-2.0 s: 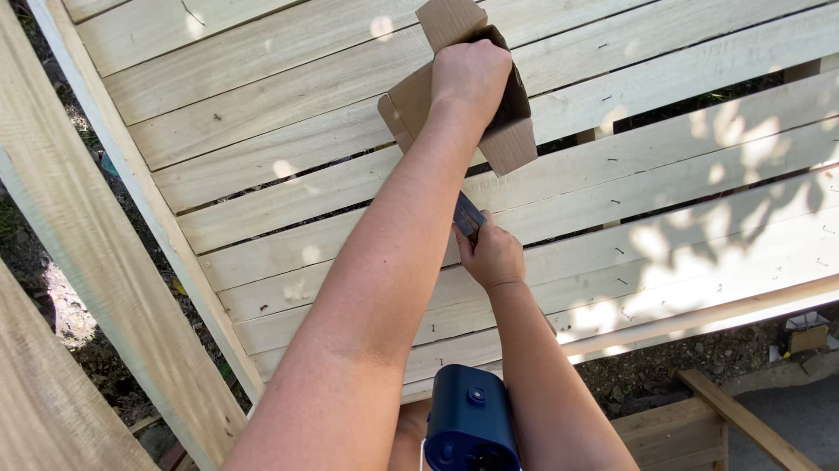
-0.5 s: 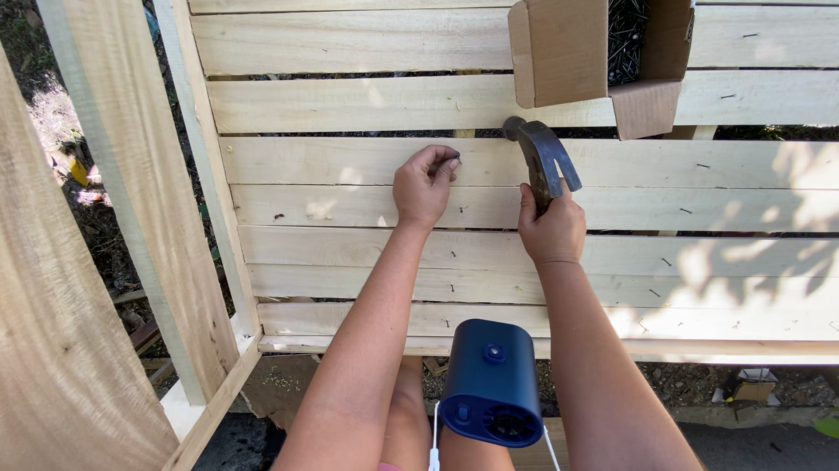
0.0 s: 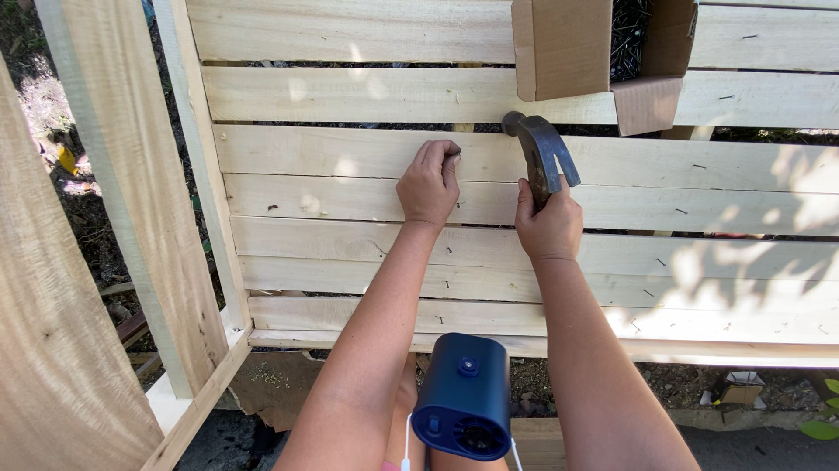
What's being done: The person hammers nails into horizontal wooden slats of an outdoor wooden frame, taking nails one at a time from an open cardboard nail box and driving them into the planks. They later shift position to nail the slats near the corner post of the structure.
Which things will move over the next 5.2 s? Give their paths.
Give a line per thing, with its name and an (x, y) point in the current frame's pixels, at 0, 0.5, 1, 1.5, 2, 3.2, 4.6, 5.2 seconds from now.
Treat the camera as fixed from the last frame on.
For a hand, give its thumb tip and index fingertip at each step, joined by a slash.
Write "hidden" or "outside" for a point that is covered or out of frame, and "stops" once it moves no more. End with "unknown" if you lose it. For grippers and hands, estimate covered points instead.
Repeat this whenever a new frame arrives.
claw hammer: (543, 160) (545, 158) (545, 155) (547, 154) (526, 194) (498, 183) (536, 113) (535, 117)
left hand: (455, 153)/(452, 150) (456, 159)/(455, 152) (459, 157)/(457, 155) (462, 158)/(458, 160) (461, 154)/(457, 163) (436, 148)/(434, 140) (463, 153)/(462, 131) (478, 154)/(464, 114)
right hand: (521, 181)/(542, 190) (523, 180)/(544, 187) (523, 179)/(544, 185) (523, 177)/(546, 184) (507, 225)/(521, 220) (487, 209)/(503, 210) (520, 143)/(544, 140) (522, 142)/(545, 145)

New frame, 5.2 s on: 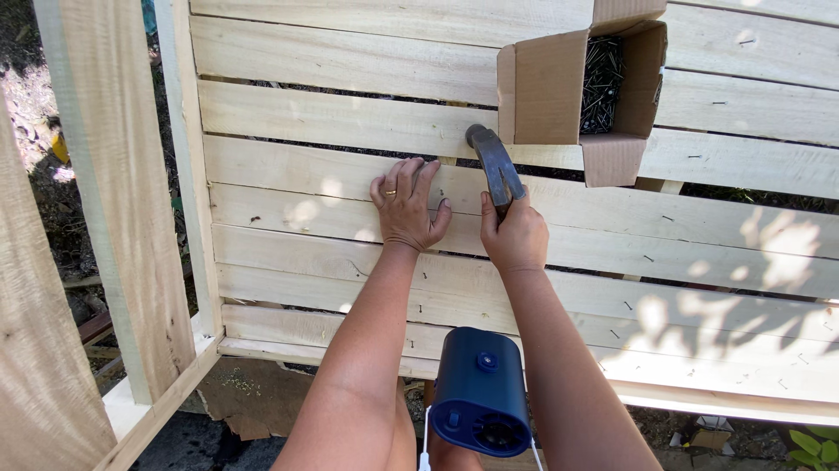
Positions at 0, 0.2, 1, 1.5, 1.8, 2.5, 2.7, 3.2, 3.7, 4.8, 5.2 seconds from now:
claw hammer: (498, 174) (499, 173) (491, 181) (488, 180) (486, 183) (496, 207) (495, 202) (468, 161) (476, 183) (499, 165) (500, 167)
open cardboard box of nails: (593, 89) (593, 89) (593, 89) (593, 89) (593, 89) (593, 89) (607, 81) (593, 91) (732, 119) (719, 104) (719, 104)
left hand: (446, 202)/(434, 164) (449, 202)/(435, 162) (447, 204)/(434, 150) (447, 195)/(434, 146) (482, 123)/(492, 95) (609, 85)/(622, 77) (601, 45)/(596, 49) (584, 106)/(578, 93) (761, 108)/(722, 96) (441, 122)/(437, 118) (446, 125)/(441, 125)
right hand: (485, 196)/(507, 200) (485, 195)/(506, 200) (485, 201)/(504, 207) (484, 203)/(504, 204) (484, 212)/(505, 205) (485, 212)/(506, 197) (485, 212)/(504, 206) (481, 212)/(511, 190) (480, 222)/(493, 216) (484, 191)/(503, 193) (483, 192)/(502, 195)

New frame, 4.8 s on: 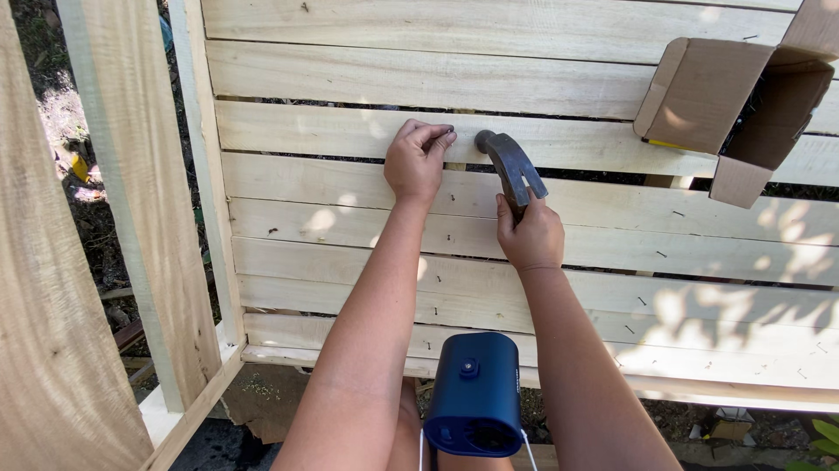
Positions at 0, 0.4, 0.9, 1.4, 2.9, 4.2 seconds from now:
claw hammer: (513, 171) (514, 174) (513, 175) (512, 173) (477, 165) (507, 160)
left hand: (454, 133)/(450, 129) (459, 135)/(454, 135) (459, 134)/(453, 136) (459, 140)/(454, 138) (429, 129)/(423, 113) (428, 130)/(422, 122)
right hand: (499, 197)/(518, 199) (498, 198)/(516, 200) (499, 199)/(519, 198) (497, 198)/(519, 193) (478, 192)/(499, 195) (478, 182)/(492, 173)

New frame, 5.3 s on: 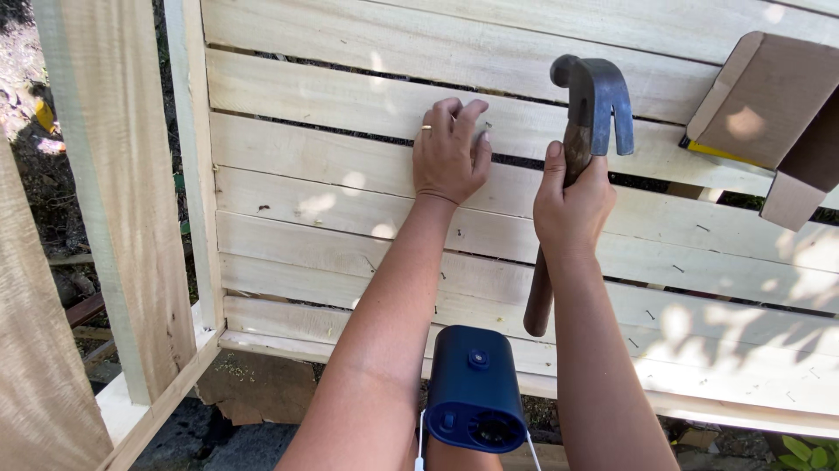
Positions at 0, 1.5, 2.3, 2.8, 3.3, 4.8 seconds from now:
claw hammer: (589, 120) (623, 141) (577, 147) (589, 132) (594, 126) (601, 121)
small dark nail: hidden hidden (680, 54) (489, 63) (487, 51) (496, 46)
left hand: (478, 131)/(477, 108) (805, 145)/(799, 154) (694, 39)/(704, 33) (489, 62)/(492, 52) (489, 53)/(484, 51) (502, 45)/(491, 51)
right hand: (553, 145)/(564, 154) (623, 162)/(608, 180) (558, 165)/(579, 171) (562, 154)/(583, 164) (562, 148)/(583, 158) (567, 144)/(586, 153)

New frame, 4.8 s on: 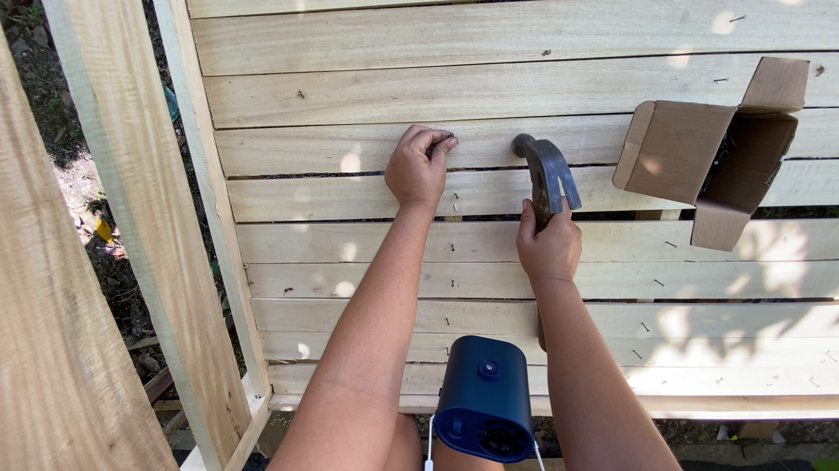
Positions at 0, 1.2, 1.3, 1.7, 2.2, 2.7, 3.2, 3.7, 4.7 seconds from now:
claw hammer: (549, 179) (548, 179) (546, 177) (528, 175) (515, 170) (477, 163) (501, 161) (490, 186) (560, 145)
left hand: (455, 138)/(447, 143) (460, 138)/(454, 144) (459, 139)/(452, 145) (458, 140)/(451, 146) (446, 148)/(439, 137) (420, 161)/(428, 137) (416, 162)/(426, 136) (417, 161)/(428, 137) (615, 203)/(641, 191)
right hand: (525, 203)/(544, 205) (524, 200)/(542, 203) (523, 201)/(541, 202) (500, 204)/(510, 199) (491, 197)/(506, 198) (463, 193)/(479, 185) (475, 190)/(487, 178) (464, 201)/(472, 187) (541, 192)/(568, 179)

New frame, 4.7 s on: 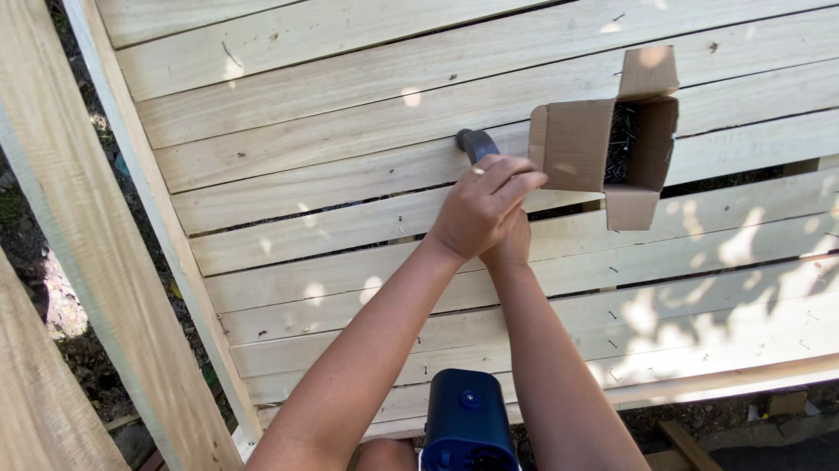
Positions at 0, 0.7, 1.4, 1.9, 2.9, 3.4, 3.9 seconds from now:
claw hammer: (481, 149) (489, 180) (486, 172) (487, 169) (491, 157) stops
left hand: (520, 195)/(535, 180) (625, 149)/(625, 155) (622, 166)/(628, 145) (448, 116)/(457, 104) (369, 110)/(367, 110) stops
right hand: (473, 196)/(496, 179) (482, 204)/(498, 209) (475, 193)/(493, 203) (471, 195)/(492, 188) stops

